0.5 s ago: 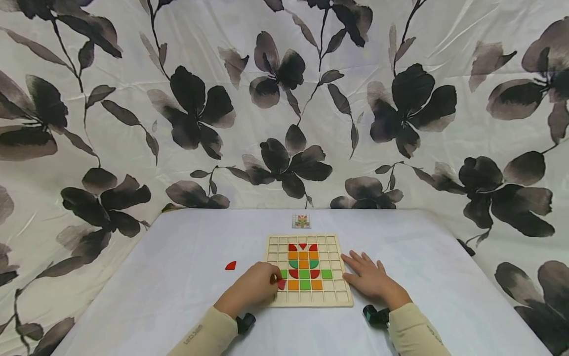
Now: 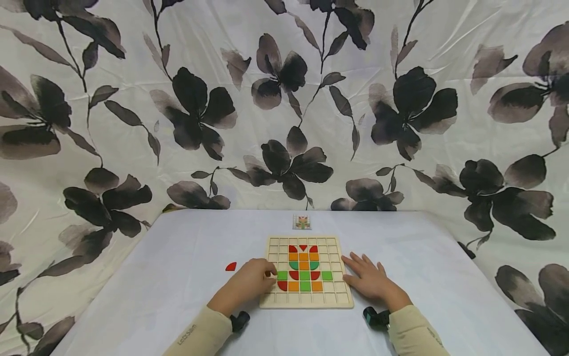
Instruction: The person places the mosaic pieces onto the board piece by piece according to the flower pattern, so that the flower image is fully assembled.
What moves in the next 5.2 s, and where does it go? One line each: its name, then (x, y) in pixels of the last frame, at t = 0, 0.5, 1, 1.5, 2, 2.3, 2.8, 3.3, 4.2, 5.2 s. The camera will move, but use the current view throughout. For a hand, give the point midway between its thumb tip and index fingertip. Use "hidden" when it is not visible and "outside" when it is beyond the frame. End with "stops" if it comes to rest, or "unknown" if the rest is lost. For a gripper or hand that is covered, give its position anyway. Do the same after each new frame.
red quarter-circle mosaic piece: (231, 267) (233, 264) (296, 265) (329, 285) stops
green square mosaic piece: hidden (240, 294) (240, 294) (240, 294) (240, 294) (240, 294) (240, 294) (240, 296) (292, 294) (308, 298)
left hand: (266, 277) (227, 267) (287, 267) (319, 283) (320, 288) (319, 288) (316, 283) (248, 285) (284, 294) (300, 297)

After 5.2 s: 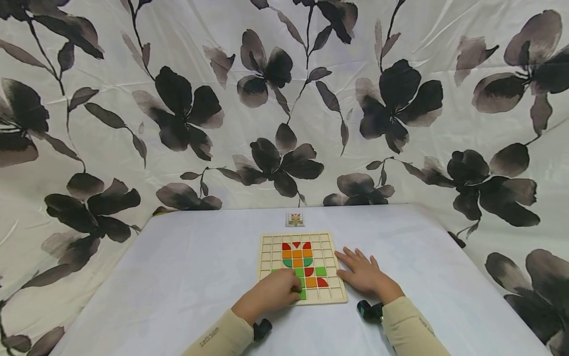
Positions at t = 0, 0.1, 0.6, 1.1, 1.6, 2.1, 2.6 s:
left hand: (294, 295) (298, 292) (314, 282) (316, 279) (315, 286) (317, 285) (319, 279)

